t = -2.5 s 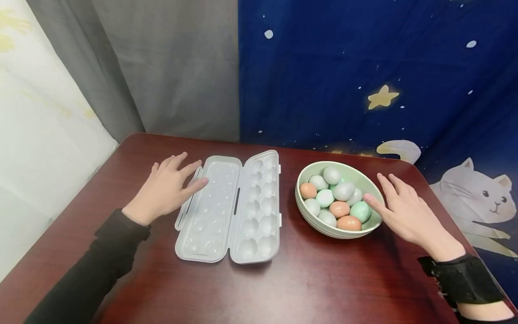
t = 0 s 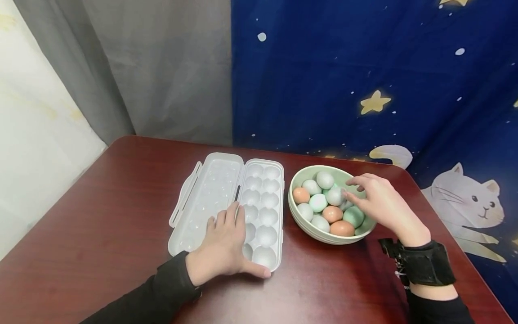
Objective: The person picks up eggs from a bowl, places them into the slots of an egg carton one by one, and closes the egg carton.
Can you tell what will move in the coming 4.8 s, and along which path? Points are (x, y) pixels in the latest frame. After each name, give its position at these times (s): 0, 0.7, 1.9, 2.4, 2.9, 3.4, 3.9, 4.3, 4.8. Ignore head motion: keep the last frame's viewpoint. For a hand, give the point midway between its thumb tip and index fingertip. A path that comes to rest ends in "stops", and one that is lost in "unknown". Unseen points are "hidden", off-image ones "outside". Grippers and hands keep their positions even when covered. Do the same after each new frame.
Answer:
pale grey egg: (336, 195) (337, 196) (340, 195) (341, 192) (336, 190) (321, 182) (317, 183) (300, 175) (285, 165)
right hand: (348, 189) (344, 189) (340, 195) (341, 192) (337, 189) (321, 182) (316, 182) (300, 175) (289, 166)

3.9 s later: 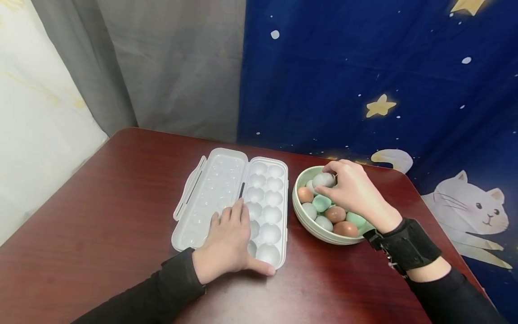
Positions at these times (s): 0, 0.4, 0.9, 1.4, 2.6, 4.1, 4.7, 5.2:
pale grey egg: (324, 182) (307, 173) (292, 162) (281, 163) (274, 170) stops
right hand: (323, 181) (307, 173) (296, 164) (289, 163) (281, 168) (279, 170) (280, 171) (286, 165)

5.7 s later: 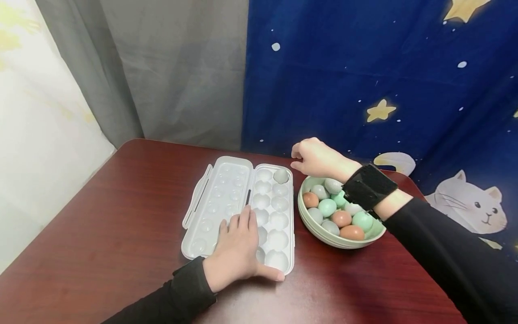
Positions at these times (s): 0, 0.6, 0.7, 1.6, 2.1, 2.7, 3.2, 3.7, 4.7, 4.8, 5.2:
right hand: (297, 164) (321, 173) (325, 177) (354, 209) (363, 217) (358, 229) (356, 233) (352, 237) (355, 238) (355, 237) (350, 237)

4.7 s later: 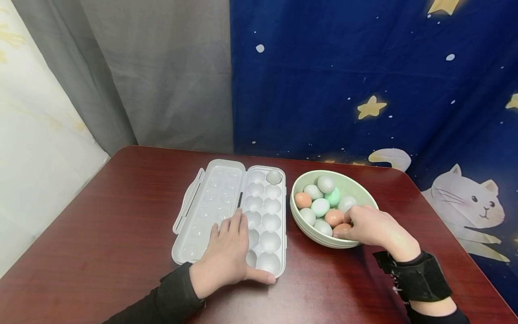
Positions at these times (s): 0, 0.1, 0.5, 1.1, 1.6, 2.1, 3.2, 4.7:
brown egg: (342, 231) (342, 231) (342, 232) (343, 231) (345, 230) (346, 227) (348, 223) (351, 216)
right hand: (346, 237) (346, 236) (342, 236) (345, 235) (349, 230) (349, 229) (348, 224) (351, 215)

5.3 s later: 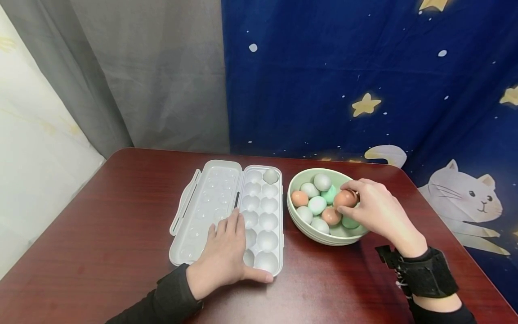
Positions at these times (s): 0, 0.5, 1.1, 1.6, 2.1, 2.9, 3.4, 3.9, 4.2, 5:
brown egg: (345, 201) (344, 195) (340, 191) (324, 175) (288, 160) (263, 157) (256, 158) (252, 160) (249, 163) hidden
right hand: (343, 200) (343, 193) (340, 188) (322, 174) (288, 160) (266, 159) (263, 159) (260, 160) (258, 163) (253, 170)

